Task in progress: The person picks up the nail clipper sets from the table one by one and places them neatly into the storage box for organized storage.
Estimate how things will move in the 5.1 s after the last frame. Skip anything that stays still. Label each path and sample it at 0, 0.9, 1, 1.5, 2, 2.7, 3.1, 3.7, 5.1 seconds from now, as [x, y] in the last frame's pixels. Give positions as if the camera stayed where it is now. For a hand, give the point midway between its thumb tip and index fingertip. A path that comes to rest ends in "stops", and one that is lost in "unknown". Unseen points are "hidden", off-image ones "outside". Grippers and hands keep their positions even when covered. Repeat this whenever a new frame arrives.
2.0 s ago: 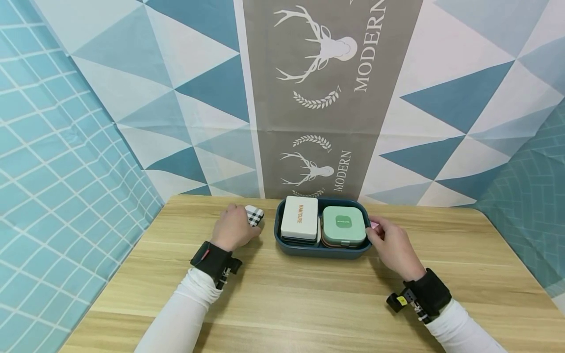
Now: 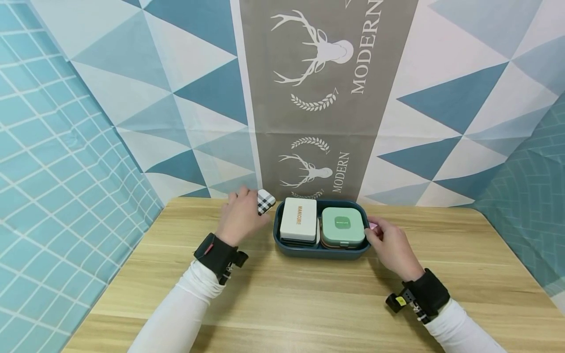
black and white plaid nail clipper case: [264, 201] [281, 197] [284, 196] [297, 194] [306, 194] [320, 195] [328, 194] [339, 197] [352, 207]
left hand: [257, 210] [275, 199] [277, 198] [289, 195] [298, 195] [313, 195] [319, 195] [333, 197] [349, 210]

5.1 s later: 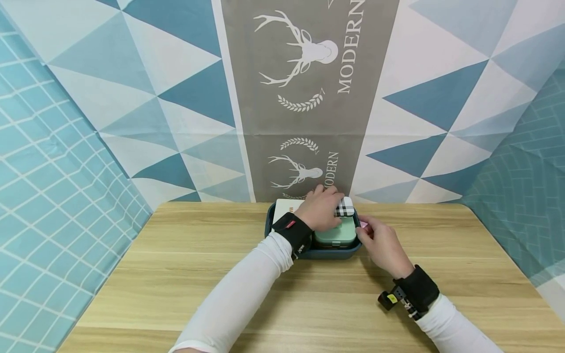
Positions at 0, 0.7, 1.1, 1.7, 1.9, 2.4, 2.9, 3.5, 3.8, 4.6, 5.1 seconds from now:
black and white plaid nail clipper case: [343, 207] [344, 210] [343, 211] [342, 212] [342, 212] [342, 212] [341, 212] [332, 212] stops
left hand: [339, 209] [338, 213] [337, 213] [336, 214] [335, 214] [335, 213] [335, 210] [334, 202] [330, 198] [310, 190] [298, 188]

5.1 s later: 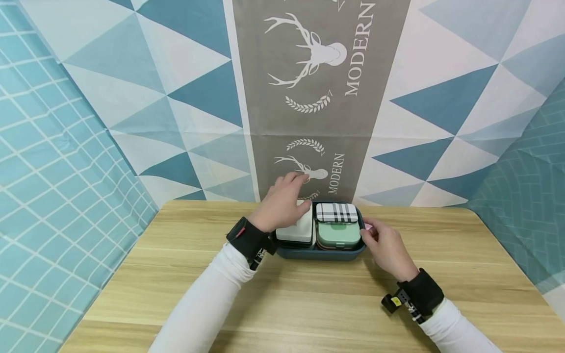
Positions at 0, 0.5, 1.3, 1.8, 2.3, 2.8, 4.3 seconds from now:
left hand: [304, 188] [287, 187] [264, 192] [260, 202] [262, 210] [266, 215] [268, 218]

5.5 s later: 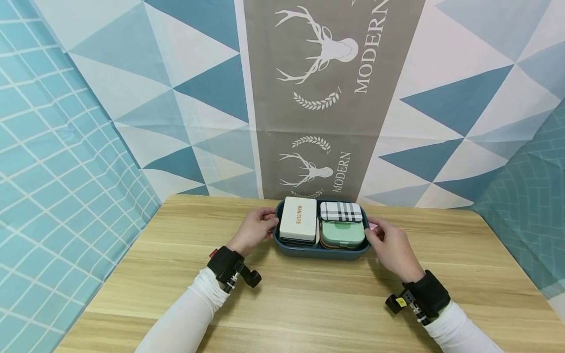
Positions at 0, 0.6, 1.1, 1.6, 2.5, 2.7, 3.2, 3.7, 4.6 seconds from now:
pink cartoon nail clipper case: [373, 227] [373, 227] [373, 227] [373, 227] [373, 227] [387, 237] stops
right hand: [364, 226] [365, 225] [372, 219] [378, 219] [383, 228] [383, 231] [382, 236] [383, 238] [380, 241]

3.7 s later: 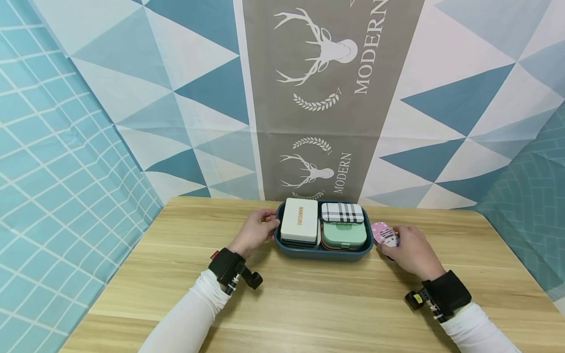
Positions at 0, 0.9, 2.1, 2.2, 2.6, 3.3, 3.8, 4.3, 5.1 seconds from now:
pink cartoon nail clipper case: [387, 236] [386, 237] [387, 235] [388, 234] [389, 232] [390, 229] [387, 227] [380, 227] [361, 233]
right hand: [384, 239] [382, 242] [387, 239] [387, 238] [391, 236] [392, 233] [388, 230] [380, 228] [364, 231]

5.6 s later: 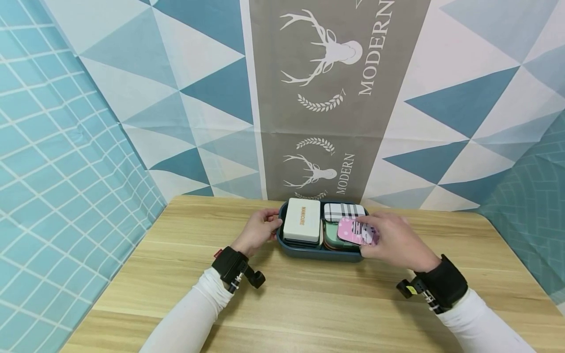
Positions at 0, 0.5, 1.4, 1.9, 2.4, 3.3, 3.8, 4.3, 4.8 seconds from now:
pink cartoon nail clipper case: [358, 232] [351, 235] [345, 234] stops
right hand: [356, 235] [348, 238] [342, 237] stops

